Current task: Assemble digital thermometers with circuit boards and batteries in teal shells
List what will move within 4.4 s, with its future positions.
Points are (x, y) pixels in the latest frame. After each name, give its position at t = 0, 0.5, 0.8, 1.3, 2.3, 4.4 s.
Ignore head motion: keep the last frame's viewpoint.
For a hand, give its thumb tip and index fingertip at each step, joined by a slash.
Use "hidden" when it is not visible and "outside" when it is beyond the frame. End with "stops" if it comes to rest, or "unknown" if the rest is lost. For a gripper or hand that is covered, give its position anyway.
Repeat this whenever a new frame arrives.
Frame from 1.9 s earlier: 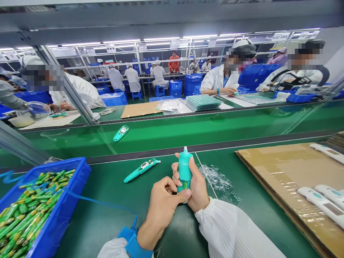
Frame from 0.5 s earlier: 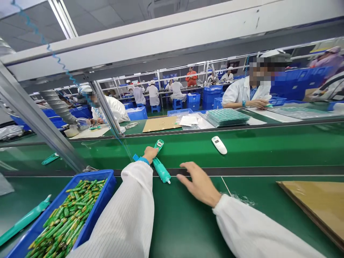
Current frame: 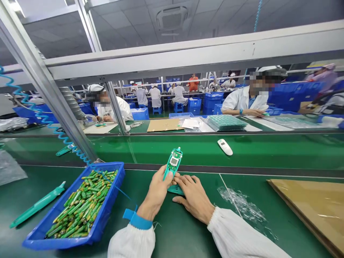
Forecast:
teal thermometer shell with circuit board: (173, 164) (194, 186) (190, 180) (201, 187) (198, 184) (224, 204)
teal thermometer shell with circuit board: (175, 189) (183, 190) stops
white thermometer front cover: hidden hidden hidden outside (205, 182) (220, 235)
left hand: (175, 171)/(174, 167) (192, 189)/(194, 181) (187, 184)/(186, 179) (203, 194)/(198, 188) (198, 192)/(193, 179) (107, 178)/(106, 182)
right hand: (176, 192)/(175, 180) (199, 182)/(201, 184) (221, 194)/(221, 199) outside (200, 187)/(200, 174) (215, 176)/(204, 176)

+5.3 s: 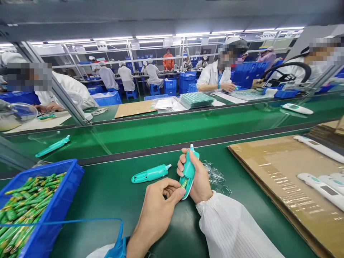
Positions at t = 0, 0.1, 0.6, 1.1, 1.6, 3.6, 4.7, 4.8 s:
teal thermometer shell with circuit board: (189, 172) (188, 172) (186, 176) (182, 177) (173, 124) (235, 115) stops
teal thermometer shell with circuit board: (151, 173) (151, 173) (151, 173) (151, 173) (155, 170) (155, 170) (165, 170) (164, 170)
white thermometer front cover: hidden hidden hidden hidden hidden (245, 173) (168, 173) (164, 176)
left hand: (185, 188)/(185, 191) (185, 188)/(185, 193) (188, 186)/(174, 193) (177, 181)/(172, 181) (154, 175)/(152, 173) (147, 164)/(158, 164) (162, 173)/(164, 165) (146, 151)/(147, 148)
right hand: (190, 150)/(183, 150) (191, 151)/(183, 150) (191, 153)/(183, 152) (183, 151)/(178, 154) (173, 125)/(176, 123) (227, 166)/(228, 168) (170, 160)/(166, 157) (172, 158)/(168, 155)

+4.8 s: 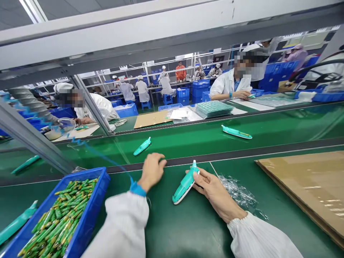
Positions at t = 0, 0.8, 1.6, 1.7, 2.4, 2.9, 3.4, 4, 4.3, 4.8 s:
teal thermometer shell with circuit board: (185, 184) (189, 180) (190, 183) (191, 183) (203, 196) (203, 192) (207, 186) stops
white thermometer front cover: (186, 191) (189, 185) (188, 187) (188, 187) (210, 213) hidden hidden hidden hidden hidden
green and gold battery: hidden hidden hidden hidden hidden (165, 179) (200, 197) (201, 199) (201, 201) (205, 199)
left hand: (165, 163)/(166, 159) (173, 190)/(168, 174) (194, 192)/(193, 195) (193, 191)/(191, 197) (82, 208)/(80, 214) (156, 183)/(155, 181) (199, 199)/(202, 195) (192, 189)/(191, 186) (201, 199)/(201, 204) (208, 206)/(205, 208)
right hand: (194, 172)/(188, 168) (199, 169)/(193, 168) (197, 173)/(186, 172) (195, 173)/(186, 173) (195, 174)/(190, 174) (198, 169)/(191, 168) (209, 163)/(199, 163) (208, 165)/(199, 164) (209, 166)/(200, 163) (210, 167)/(199, 165)

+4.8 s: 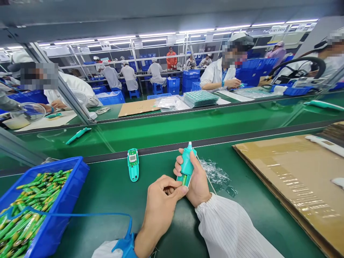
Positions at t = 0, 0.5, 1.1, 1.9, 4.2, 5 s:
teal thermometer shell with circuit board: (187, 168) (180, 171) (183, 128) (251, 112) stops
teal thermometer shell with circuit board: (133, 165) (133, 165) (124, 163) (156, 178) (155, 166) (172, 161)
white thermometer front cover: hidden hidden (183, 126) (251, 110) stops
white thermometer front cover: hidden hidden hidden hidden (166, 175) (170, 170)
left hand: (187, 186)/(184, 189) (189, 191)/(175, 186) (135, 170)/(133, 166) (165, 173)/(168, 173) (161, 169)/(161, 160) unknown
right hand: (191, 151)/(181, 150) (184, 156)/(172, 156) (185, 133)/(185, 126) (167, 160)/(170, 152) (170, 164)/(171, 158) (176, 157)/(172, 156)

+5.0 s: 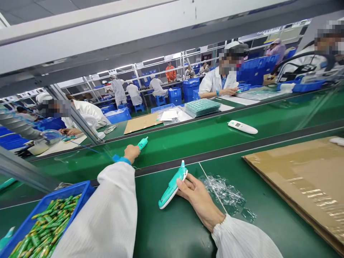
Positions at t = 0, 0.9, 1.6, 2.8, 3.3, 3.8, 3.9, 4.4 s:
teal thermometer shell with circuit board: (173, 186) (182, 182) (179, 184) (187, 190) (192, 187) (192, 190) (192, 191) (197, 183)
white thermometer front cover: (174, 193) (184, 188) (178, 188) hidden hidden hidden hidden hidden
green and gold battery: hidden hidden hidden hidden (180, 194) (176, 195) (172, 194) (189, 207)
right hand: (178, 179)/(175, 175) (188, 172)/(179, 173) (177, 183)/(173, 179) (187, 171)/(178, 174) (190, 169)/(181, 171) (183, 175)/(178, 172) (184, 175)/(178, 173) (192, 170)/(186, 166)

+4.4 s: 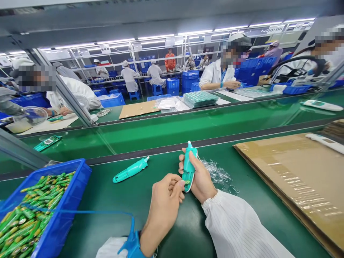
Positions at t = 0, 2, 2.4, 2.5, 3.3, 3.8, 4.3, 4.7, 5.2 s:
teal thermometer shell with circuit board: (189, 168) (183, 164) (180, 133) (179, 129) (198, 127) stops
teal thermometer shell with circuit board: (131, 170) (125, 172) (131, 169) (130, 165) (143, 177) (152, 166) (157, 172) (160, 166) (171, 165)
white thermometer front cover: hidden hidden hidden (179, 128) (198, 125) stops
white thermometer front cover: hidden hidden hidden hidden hidden hidden hidden (170, 161) (173, 169)
green and gold battery: (185, 183) (188, 172) hidden hidden hidden hidden hidden hidden hidden
left hand: (185, 180)/(186, 182) (149, 167)/(146, 166) (138, 170)/(132, 170) (136, 166)/(133, 167) (139, 160)/(157, 170) (160, 166)/(159, 160) (154, 160)/(168, 169) (164, 168)/(163, 161) (170, 175)/(174, 166)
right hand: (191, 151)/(183, 149) (177, 147)/(176, 152) unknown

